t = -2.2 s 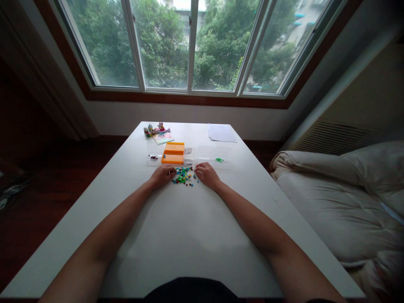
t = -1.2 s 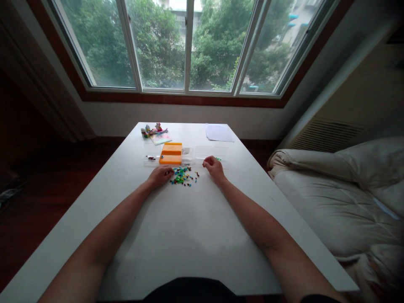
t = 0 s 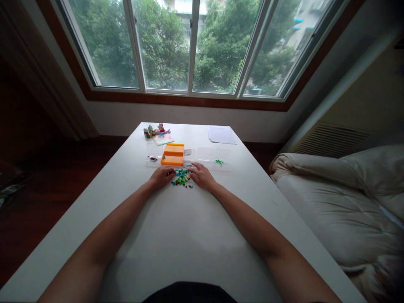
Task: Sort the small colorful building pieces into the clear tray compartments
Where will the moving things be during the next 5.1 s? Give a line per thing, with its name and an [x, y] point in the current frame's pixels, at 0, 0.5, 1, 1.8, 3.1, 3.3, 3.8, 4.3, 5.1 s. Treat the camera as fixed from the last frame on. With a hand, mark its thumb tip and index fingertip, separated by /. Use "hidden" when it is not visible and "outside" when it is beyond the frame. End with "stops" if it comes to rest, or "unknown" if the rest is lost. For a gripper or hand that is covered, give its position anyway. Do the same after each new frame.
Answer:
small green building piece: hidden hidden [187, 170] [217, 161] hidden hidden hidden hidden hidden
small green building piece: hidden hidden hidden hidden hidden [186, 172] [206, 159] hidden hidden
left hand: [175, 174]/[176, 175] [174, 174]/[175, 175] [174, 174]/[175, 175] [174, 175]/[175, 177] [173, 173]/[174, 174] [172, 174]/[174, 174] [171, 173]/[174, 171] [174, 174]/[176, 174] [167, 171]/[169, 168]
right hand: [191, 175]/[188, 170] [191, 173]/[187, 169] [188, 171]/[187, 171] [219, 156]/[219, 155] [187, 176]/[184, 173] [187, 175]/[186, 174] [208, 158]/[207, 158] [217, 156]/[215, 156] [200, 164]/[197, 164]

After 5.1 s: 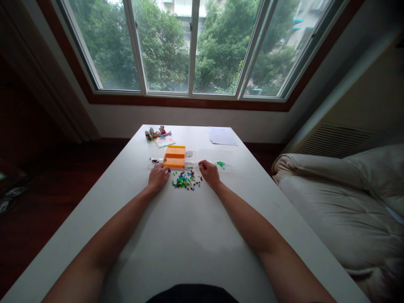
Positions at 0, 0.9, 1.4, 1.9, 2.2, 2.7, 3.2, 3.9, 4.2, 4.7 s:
small blue building piece: hidden [166, 165] [171, 159] stops
left hand: [169, 173]/[171, 170] [166, 166]/[167, 164] [166, 169]/[168, 167] [167, 172]/[168, 172] [168, 165]/[168, 164] [171, 161]/[171, 160] [181, 173]/[182, 174] [183, 174]/[184, 175] stops

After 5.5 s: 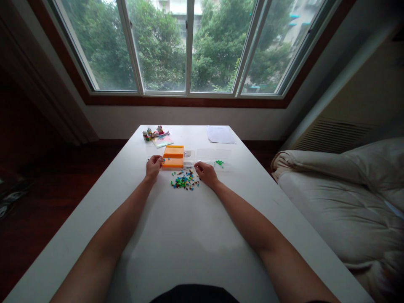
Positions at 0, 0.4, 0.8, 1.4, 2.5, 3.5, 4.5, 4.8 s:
small red building piece: hidden hidden hidden hidden [179, 177] [187, 162] stops
left hand: [162, 158]/[162, 158] [153, 160]/[152, 157] [164, 164]/[166, 162] [165, 164]/[167, 163] [166, 165]/[168, 164] [170, 169]/[172, 168] stops
right hand: [197, 168]/[195, 169] [182, 182]/[180, 182] [179, 186]/[177, 186] [177, 189]/[175, 187] [180, 181]/[179, 180] [194, 173]/[191, 173] [192, 180]/[191, 179] [192, 174]/[191, 173]

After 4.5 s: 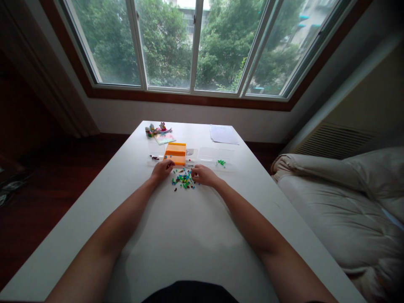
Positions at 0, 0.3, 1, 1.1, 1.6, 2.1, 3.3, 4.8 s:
left hand: [173, 167]/[175, 166] [173, 167]/[175, 166] [173, 167]/[175, 166] [173, 167]/[175, 166] [174, 168]/[176, 167] [175, 168]/[177, 168] [180, 171]/[182, 171] [173, 168]/[176, 167]
right hand: [195, 178]/[193, 178] [194, 172]/[194, 172] [197, 165]/[195, 164] [196, 169]/[193, 169] [194, 177]/[191, 178] [205, 162]/[204, 162] [200, 171]/[201, 171] [200, 172]/[197, 173]

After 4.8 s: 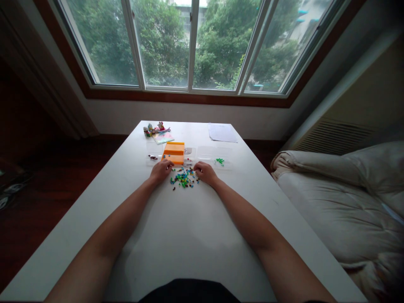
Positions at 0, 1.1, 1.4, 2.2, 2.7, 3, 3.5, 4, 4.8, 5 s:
small green building piece: hidden hidden hidden hidden [188, 172] [198, 162] [216, 158] hidden hidden hidden
left hand: [171, 167]/[174, 167] [175, 172]/[177, 172] [177, 173]/[178, 173] [176, 173]/[177, 173] [176, 172]/[177, 172] [175, 172]/[177, 172] [176, 172]/[178, 172] [180, 176]/[181, 175] [178, 170]/[178, 169] [173, 164]/[172, 162]
right hand: [198, 171]/[194, 172] [202, 172]/[198, 172] [203, 176]/[201, 176] [194, 173]/[192, 174] [189, 175]/[188, 175] [200, 165]/[198, 164] [218, 157]/[216, 156] [196, 171]/[191, 171] [194, 173]/[192, 172] [196, 170]/[194, 168]

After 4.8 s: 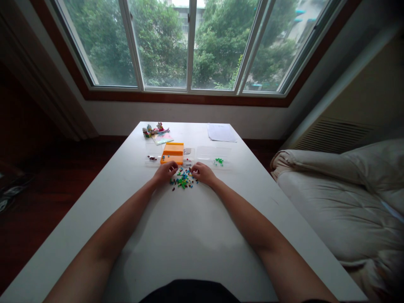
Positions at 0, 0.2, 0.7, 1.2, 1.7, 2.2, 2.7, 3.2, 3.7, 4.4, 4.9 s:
light blue building piece: hidden hidden hidden [184, 168] [179, 163] [169, 157] stops
small brown building piece: hidden hidden hidden hidden hidden hidden hidden [174, 170] [172, 170] [159, 158] [158, 158]
left hand: [177, 170]/[178, 170] [172, 164]/[171, 163] [168, 161]/[168, 156] [183, 170]/[183, 170] [181, 166]/[179, 165] [167, 158]/[167, 156] [177, 172]/[184, 171] [174, 171]/[175, 170] [172, 169]/[171, 169] [159, 158]/[158, 157] [158, 158]/[159, 155]

